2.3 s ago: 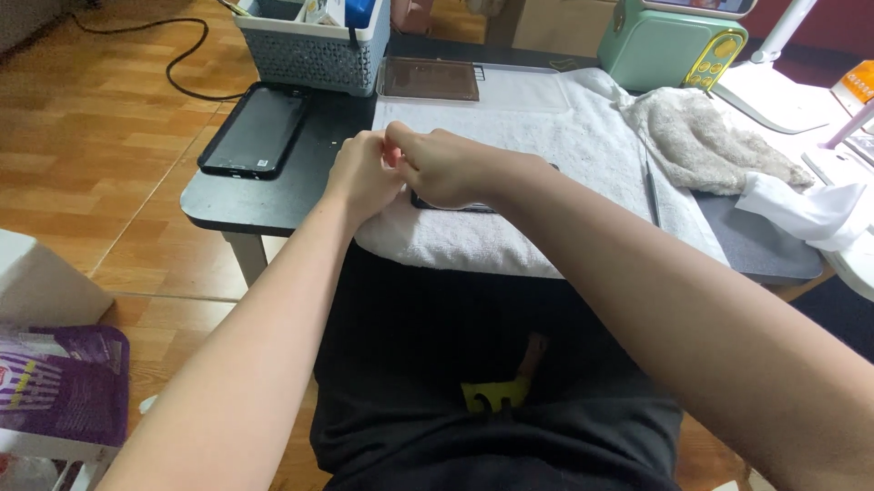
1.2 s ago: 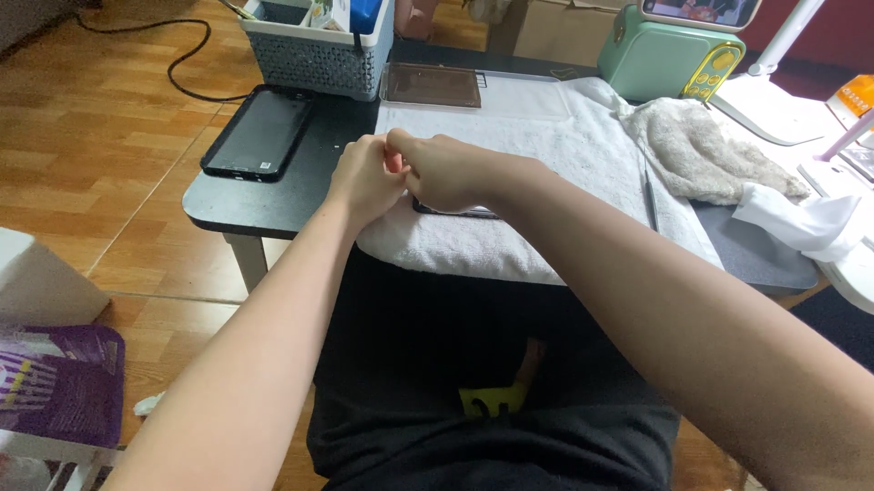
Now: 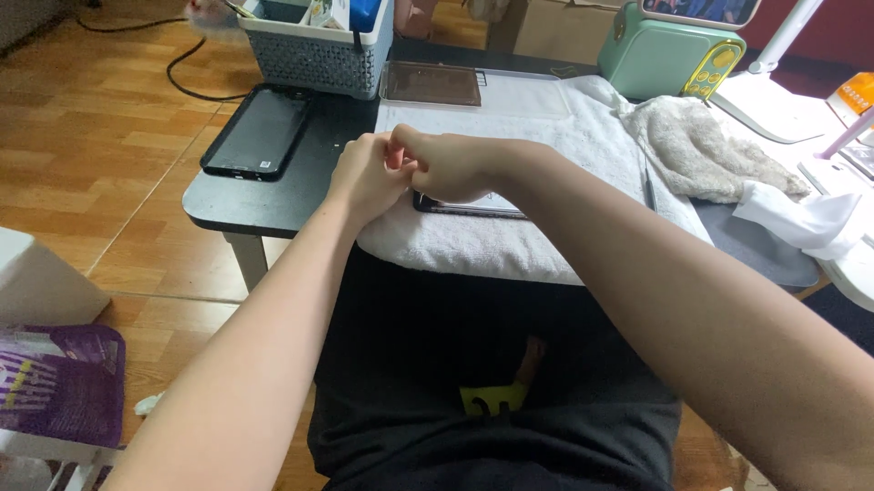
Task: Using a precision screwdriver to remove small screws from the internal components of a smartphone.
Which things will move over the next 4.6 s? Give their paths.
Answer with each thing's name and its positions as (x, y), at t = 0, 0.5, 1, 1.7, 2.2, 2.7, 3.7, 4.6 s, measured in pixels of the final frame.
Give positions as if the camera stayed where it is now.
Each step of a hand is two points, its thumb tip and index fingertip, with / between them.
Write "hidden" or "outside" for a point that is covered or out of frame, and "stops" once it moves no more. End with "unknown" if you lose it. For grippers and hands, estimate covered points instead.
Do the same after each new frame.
thin precision screwdriver: hidden hidden (417, 172) (454, 168) (487, 159) (483, 169) stops
left hand: (417, 166)/(407, 172) (419, 168)/(407, 169) (411, 211)/(415, 198) (426, 202)/(423, 199) (421, 206)/(419, 214) (413, 203)/(405, 215) (379, 113)/(388, 110) (467, 90)/(473, 84)
right hand: (424, 179)/(389, 155) (420, 181)/(393, 150) (430, 186)/(395, 157) (458, 172)/(433, 152) (498, 159)/(484, 137) (495, 164)/(477, 150) (496, 162)/(483, 158) (484, 158)/(470, 163)

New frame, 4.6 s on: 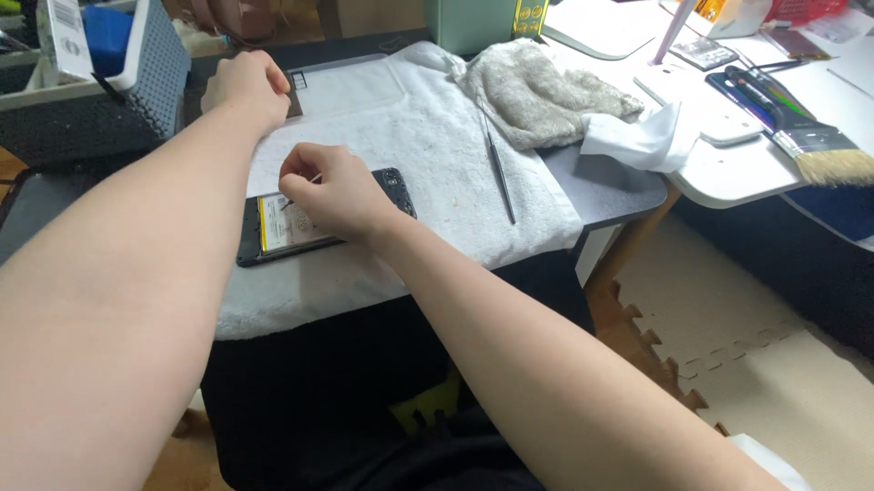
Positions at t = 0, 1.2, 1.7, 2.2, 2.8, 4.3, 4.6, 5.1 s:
thin precision screwdriver: (295, 198) (271, 193) (277, 194) (276, 194) (281, 191) (281, 172) (262, 137) (295, 146)
left hand: (282, 99)/(286, 91) (237, 199)/(254, 199) (249, 199)/(268, 197) (248, 198)/(265, 197) (256, 195)/(267, 194) (261, 182)/(266, 187) stops
right hand: (293, 183)/(283, 193) (264, 186)/(262, 185) (271, 188)/(268, 187) (271, 187)/(268, 186) (276, 188)/(268, 179) (283, 164)/(271, 174) (274, 139)/(249, 133) (312, 145)/(282, 149)

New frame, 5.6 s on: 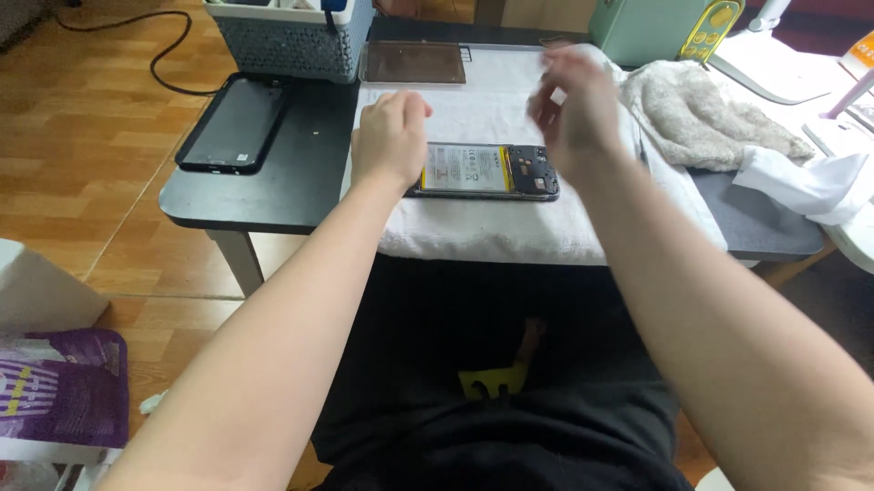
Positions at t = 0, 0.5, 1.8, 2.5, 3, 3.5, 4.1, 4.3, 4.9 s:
thin precision screwdriver: (554, 61) (503, 116) (488, 126) stops
left hand: (411, 98)/(428, 122) (339, 74)/(401, 106) (415, 210)/(412, 147) (421, 213)/(397, 145) (417, 201)/(400, 146) (418, 196)/(405, 153) (418, 198)/(402, 159) (422, 195)/(402, 159) (427, 198)/(400, 156)
right hand: (547, 75)/(546, 56) (520, 115)/(495, 116) (500, 125)/(479, 126) (498, 127)/(479, 128) stops

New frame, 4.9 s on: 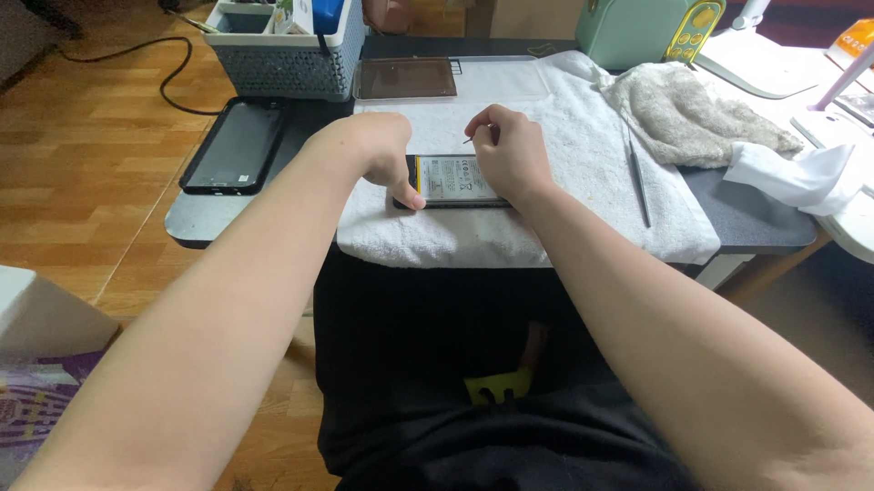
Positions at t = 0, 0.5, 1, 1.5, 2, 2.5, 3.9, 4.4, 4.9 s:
left hand: (423, 207)/(395, 168) (420, 211)/(400, 165) (419, 211)/(396, 158) (424, 218)/(389, 157) (433, 226)/(389, 163) (438, 231)/(392, 162) (422, 212)/(405, 157) (424, 166)/(407, 170) (414, 144)/(406, 153)

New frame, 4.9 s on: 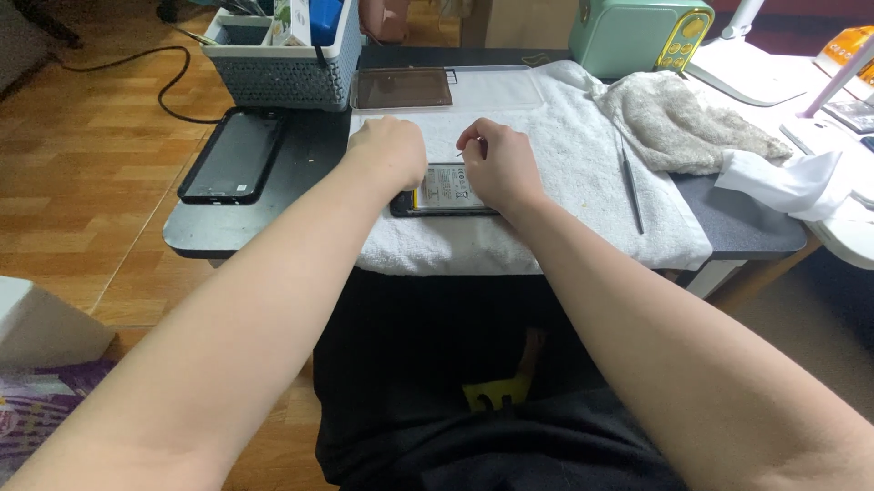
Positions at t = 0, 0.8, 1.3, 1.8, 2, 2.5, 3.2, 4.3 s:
left hand: (410, 152)/(402, 161) (399, 157)/(395, 156) (417, 175)/(411, 177) (418, 174)/(408, 173) (422, 181)/(412, 173) (416, 203)/(404, 182) (418, 214)/(389, 164) (406, 209)/(397, 175)

